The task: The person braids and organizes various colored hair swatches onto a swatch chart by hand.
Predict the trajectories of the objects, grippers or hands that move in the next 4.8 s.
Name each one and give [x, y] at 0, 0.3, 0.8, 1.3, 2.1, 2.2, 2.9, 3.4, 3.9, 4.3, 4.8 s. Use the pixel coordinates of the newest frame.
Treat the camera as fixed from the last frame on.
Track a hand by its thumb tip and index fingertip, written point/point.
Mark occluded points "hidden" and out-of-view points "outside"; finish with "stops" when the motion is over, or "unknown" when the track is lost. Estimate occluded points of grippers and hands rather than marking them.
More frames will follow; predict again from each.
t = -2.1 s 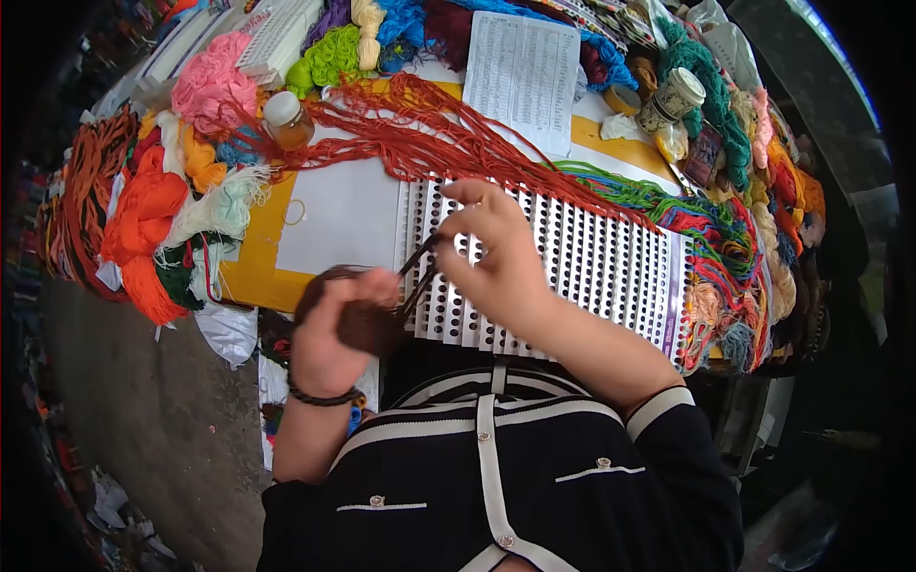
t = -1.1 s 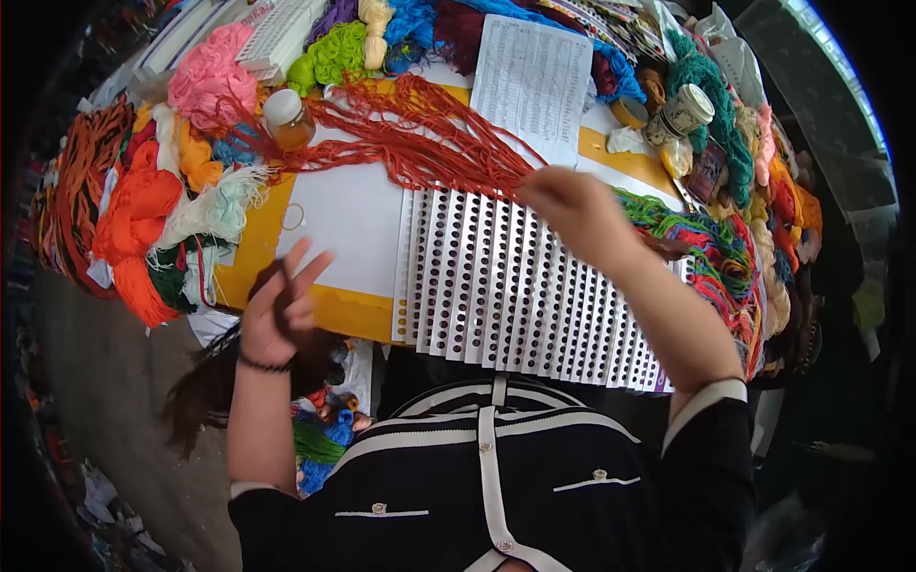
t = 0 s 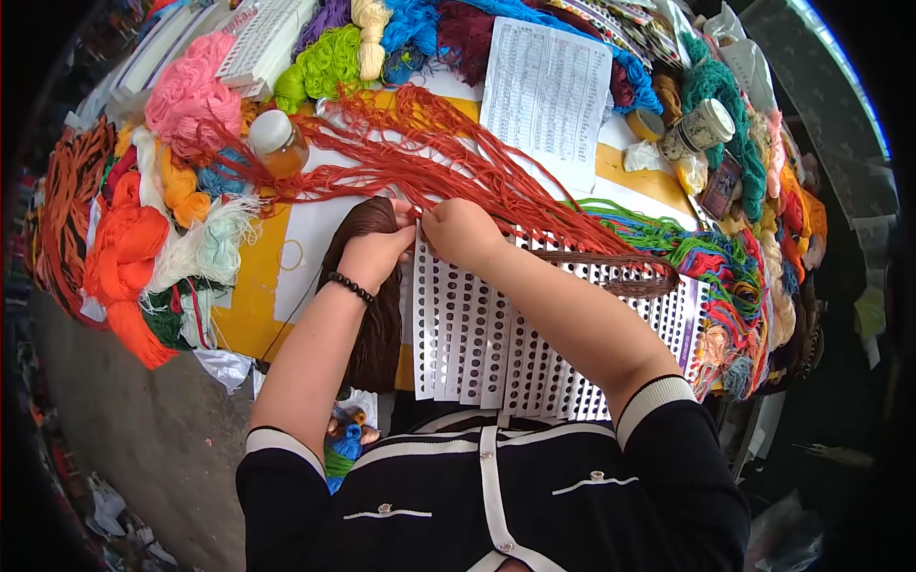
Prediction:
thick dark brown thread bundle: [375, 297] [372, 304] [377, 283] [368, 290] [273, 304] [306, 330] [343, 373] [356, 377] [362, 373] [355, 374] [347, 371]
thin brown thread swatch: [598, 262] [597, 261] [581, 263] [471, 253] [285, 222] stops
left hand: [417, 225]/[411, 213] [400, 234]/[395, 218] [391, 213]/[389, 200] [383, 210]/[393, 203] [279, 285]/[293, 271] [342, 333]/[359, 299] [384, 381]/[402, 330] [403, 376]/[418, 339] [412, 369]/[416, 325] [402, 371]/[417, 332] [383, 346]/[406, 346]
right hand: [427, 222]/[433, 243] [422, 217]/[431, 233] [436, 220]/[437, 226] [438, 220]/[431, 223] [406, 272]/[407, 261] [391, 310]/[390, 300] [415, 366]/[398, 364] [427, 375]/[413, 369] [420, 363]/[411, 367] [427, 365]/[416, 374] [427, 361]/[419, 367]

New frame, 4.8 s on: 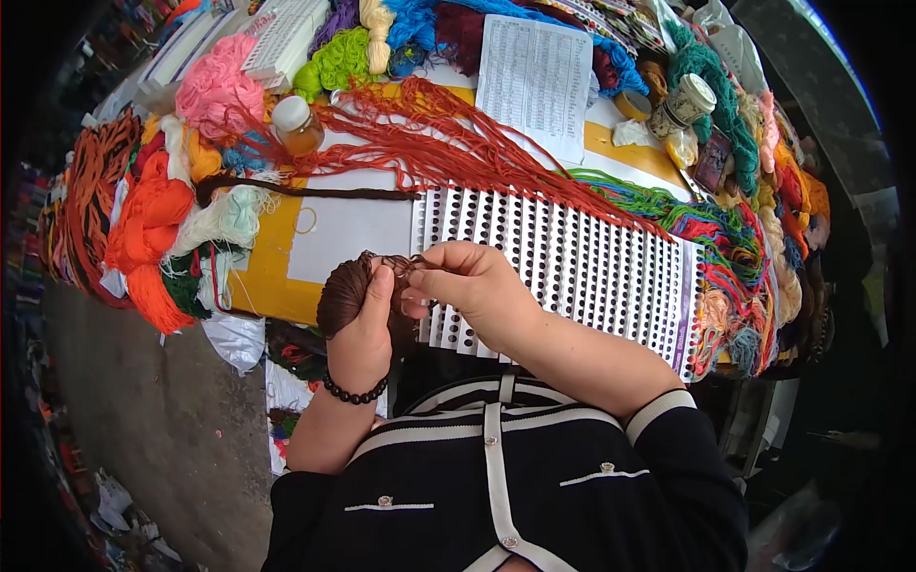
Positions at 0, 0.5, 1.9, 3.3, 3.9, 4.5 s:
thick dark brown thread bundle: [348, 293] [365, 292] [316, 340] [393, 258] [388, 263] [392, 248]
thin brown thread swatch: [406, 266] [420, 263] [539, 269] [578, 218] [571, 219] [565, 218]
left hand: [381, 269]/[402, 273] [407, 290]/[414, 248] [202, 330]/[204, 326] [431, 190]/[427, 181] [416, 199]/[414, 185] [412, 185]/[408, 174]
right hand: [419, 277]/[412, 285] [410, 280]/[417, 296] [710, 177]/[693, 174] [448, 192]/[454, 202] [447, 189]/[452, 198] [456, 193]/[454, 193]

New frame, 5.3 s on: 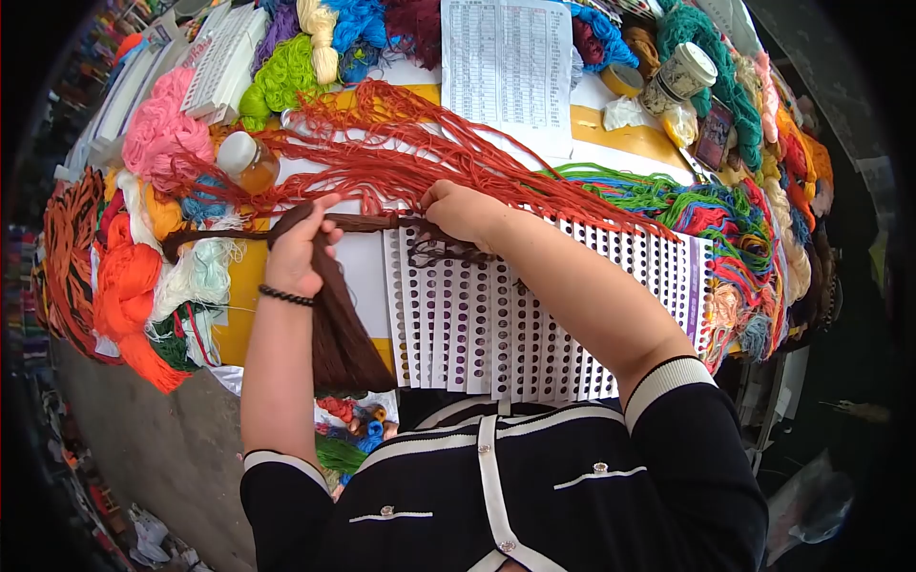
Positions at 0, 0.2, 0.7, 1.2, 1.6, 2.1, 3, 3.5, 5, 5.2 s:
thick dark brown thread bundle: [335, 303] [290, 314] [259, 316] [351, 362] [357, 371] [355, 374] [344, 373] [365, 372] [310, 394] [300, 386]
thin brown thread swatch: [418, 232] [366, 224] [284, 226] stops
thin brown thread swatch: hidden hidden hidden hidden hidden [407, 343] [422, 327] [427, 340] [525, 412] [546, 311]
left hand: [316, 204]/[331, 199] [247, 210]/[259, 195] [250, 284]/[260, 260] [398, 370]/[406, 315] [406, 372]/[419, 324] [404, 361]/[416, 329] [379, 354]/[403, 323] [413, 380]/[417, 316] [189, 396]/[185, 368] [186, 406]/[187, 393]
right hand: [428, 214]/[426, 213] [427, 218]/[427, 209] [409, 251]/[410, 239] [411, 358]/[403, 366] [426, 361]/[411, 359] [436, 356]/[427, 360] [437, 339]/[435, 344] [419, 369]/[421, 378] [776, 280]/[765, 280] [745, 191]/[743, 201]

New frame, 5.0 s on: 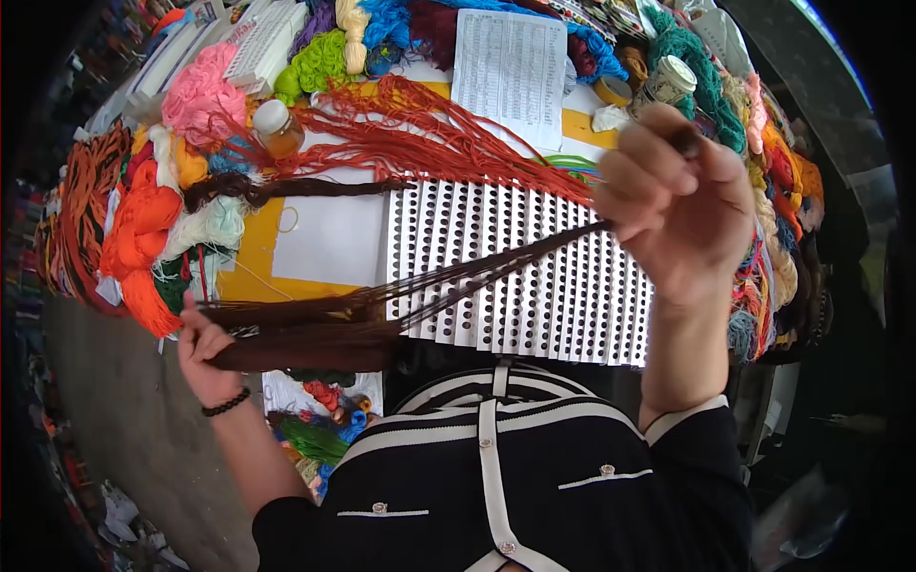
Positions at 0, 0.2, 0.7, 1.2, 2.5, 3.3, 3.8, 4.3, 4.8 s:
thick dark brown thread bundle: [303, 340] [291, 350] [298, 339] [315, 307] [240, 374] [365, 260] [391, 252] [380, 256] [390, 255]
thin brown thread swatch: [501, 262] [529, 262] [531, 263] [517, 264] [629, 258] [588, 226] [585, 215] [576, 209] [485, 205]
left hand: [186, 324]/[189, 295] [177, 353]/[181, 341] [189, 347]/[192, 340] [334, 300]/[337, 289] [143, 379]/[148, 370] [387, 182]/[396, 178] [428, 184]/[426, 170] [408, 192]/[403, 175] [423, 179]/[429, 165]
right hand: [687, 141]/[668, 130] [702, 153]/[700, 162] [704, 157]/[702, 162] [673, 164]/[673, 172] [782, 215]/[781, 216] [444, 187]/[452, 196] [445, 184]/[446, 203] [440, 177]/[443, 187] [451, 174]/[446, 178]

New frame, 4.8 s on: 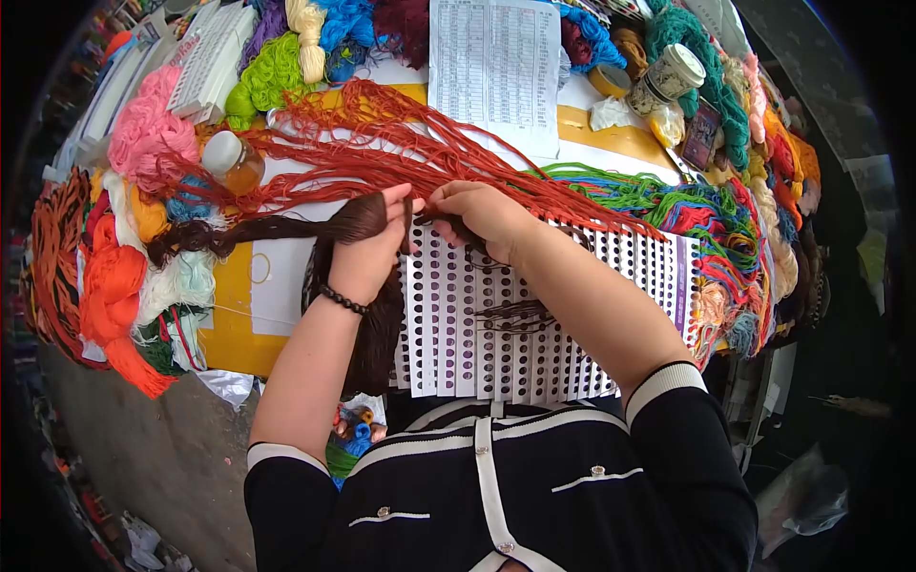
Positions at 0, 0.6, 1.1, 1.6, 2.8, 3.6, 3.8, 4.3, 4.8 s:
thick dark brown thread bundle: [376, 307] [289, 319] [255, 322] [227, 317] [342, 378] [362, 377] [361, 380] [343, 376] [349, 380]
thin brown thread swatch: [479, 246] [394, 225] [330, 226] [278, 203] [264, 202] stops
left hand: [404, 216]/[409, 195] [244, 203]/[259, 189] [226, 225]/[220, 188] [169, 228]/[183, 215] [387, 380]/[397, 334] [409, 373]/[406, 327] [412, 375]/[411, 333] [373, 378]/[384, 330] [397, 388]/[406, 334]
right hand: [436, 202]/[430, 207] [430, 219]/[428, 214] [432, 225]/[428, 212] [430, 229]/[427, 212] [403, 371]/[388, 371] [400, 358]/[399, 365] [404, 361]/[402, 366] [420, 344]/[409, 347] [404, 373]/[392, 368]

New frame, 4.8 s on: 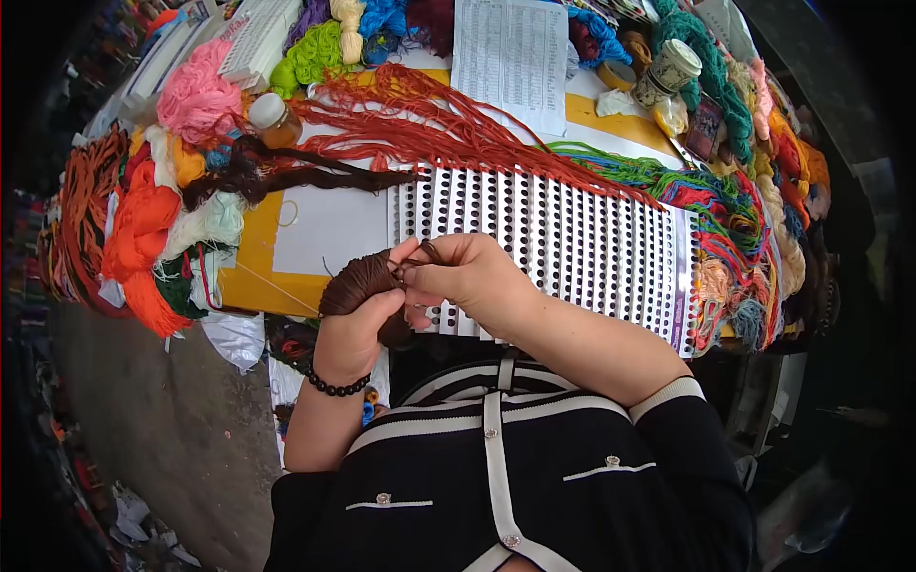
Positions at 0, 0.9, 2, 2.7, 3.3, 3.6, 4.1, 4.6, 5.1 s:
thick dark brown thread bundle: [358, 283] [362, 282] [280, 343] [394, 236] [389, 243] [396, 225] [401, 221] [406, 221] [405, 242]
thin brown thread swatch: [426, 253] [424, 255] [718, 221] [613, 210] [600, 208] [591, 204] [590, 202] [579, 199] [573, 199]
left hand: [401, 294]/[414, 247] [397, 291]/[415, 253] [206, 318]/[213, 306] [435, 169]/[435, 160] [416, 180]/[413, 164] [420, 159]/[417, 152] [402, 145]/[403, 133] [415, 147]/[420, 133] [439, 167]/[443, 147]
right hand: [408, 278]/[398, 277] [406, 279]/[402, 282] [791, 140]/[784, 132] [459, 173]/[459, 191] [459, 170]/[458, 176] [466, 176]/[461, 176] [467, 182]/[459, 181] [469, 186]/[461, 184] [472, 163]/[459, 170]

